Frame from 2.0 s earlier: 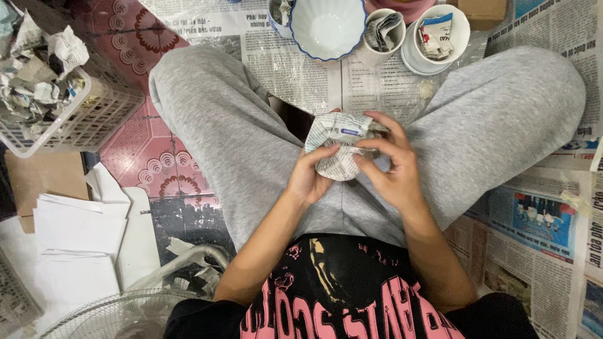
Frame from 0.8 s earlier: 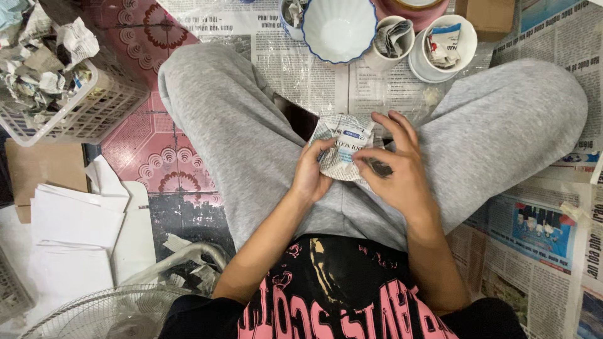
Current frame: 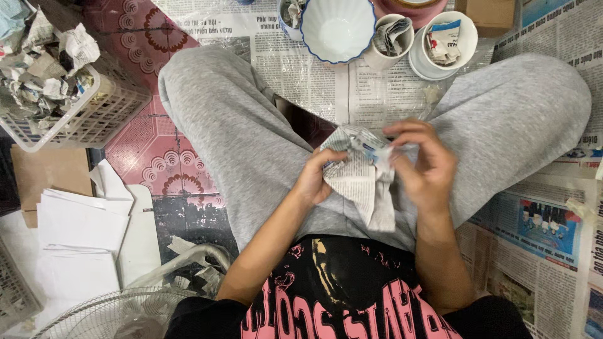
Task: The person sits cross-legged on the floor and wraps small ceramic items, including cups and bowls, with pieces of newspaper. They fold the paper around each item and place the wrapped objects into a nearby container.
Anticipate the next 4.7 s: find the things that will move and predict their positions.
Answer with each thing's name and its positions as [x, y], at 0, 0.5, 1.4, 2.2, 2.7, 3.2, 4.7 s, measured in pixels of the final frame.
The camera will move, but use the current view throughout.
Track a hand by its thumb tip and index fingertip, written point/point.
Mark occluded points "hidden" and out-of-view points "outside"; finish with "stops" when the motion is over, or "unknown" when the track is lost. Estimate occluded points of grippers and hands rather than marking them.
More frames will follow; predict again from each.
newspaper sheet with blue print: [361, 171] [378, 166] [364, 130] [353, 107] [356, 117] [315, 92] [309, 91]
white ceramic lid with painted fish: hidden [370, 185] hidden [360, 140] [355, 151] [339, 129] [388, 102]
left hand: [341, 156]/[355, 146] [347, 175]/[369, 161] [347, 150]/[345, 126] [312, 130]/[325, 118] [337, 139]/[344, 132] [315, 126]/[329, 118] [306, 120]/[326, 109]
right hand: [390, 152]/[391, 146] [431, 125]/[430, 116] [370, 149]/[370, 140] [379, 143]/[380, 135] [372, 147]/[379, 131] [361, 157]/[377, 141] [417, 115]/[425, 120]

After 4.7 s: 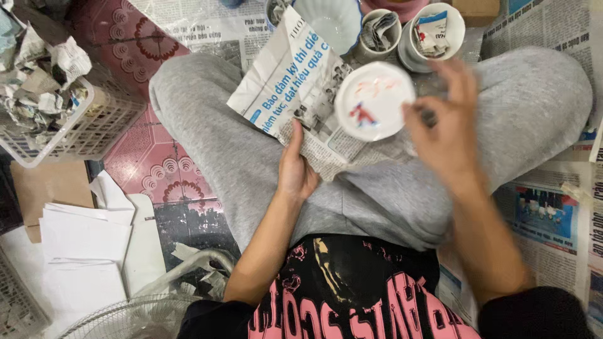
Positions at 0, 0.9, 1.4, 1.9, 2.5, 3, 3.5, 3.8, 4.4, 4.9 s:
newspaper sheet with blue print: [297, 94] [381, 152] [368, 155] [372, 153] [368, 113] [371, 117] [365, 136] [365, 139] [368, 114] [366, 114]
white ceramic lid with painted fish: [375, 101] [452, 27] [457, 31] stops
left hand: [296, 124]/[315, 111] [334, 145]/[353, 125] [307, 162]/[335, 151] [349, 159]/[364, 147] [338, 137]/[347, 94] [342, 136]/[339, 106] [338, 123]/[335, 117] [334, 122]/[329, 118] [350, 147]/[360, 120] [347, 140]/[354, 106]
right hand: [405, 111]/[413, 116] [451, 17]/outside [380, 112]/[379, 86] [377, 118]/[387, 69] [385, 141]/[393, 108] [390, 131]/[396, 109] [387, 128]/[396, 111] [389, 126]/[399, 110] [387, 131]/[413, 78] [376, 148]/[377, 116]

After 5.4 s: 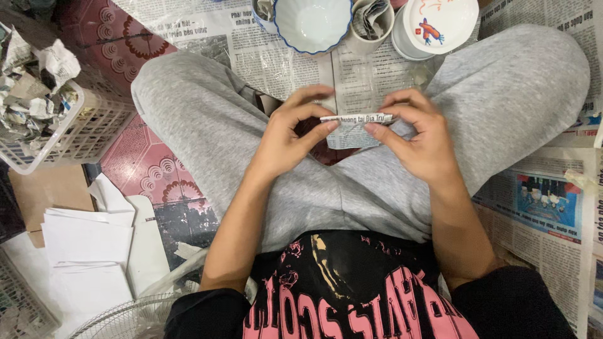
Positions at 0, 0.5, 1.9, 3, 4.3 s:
newspaper sheet with blue print: [356, 128] [360, 129] [354, 125] [383, 2] hidden
left hand: [331, 128]/[331, 119] [342, 141]/[348, 124] [336, 137]/[345, 121] [333, 133]/[335, 112] outside
right hand: [371, 129]/[376, 115] [377, 122]/[380, 106] [364, 130]/[368, 112] outside [169, 21]/[158, 5]

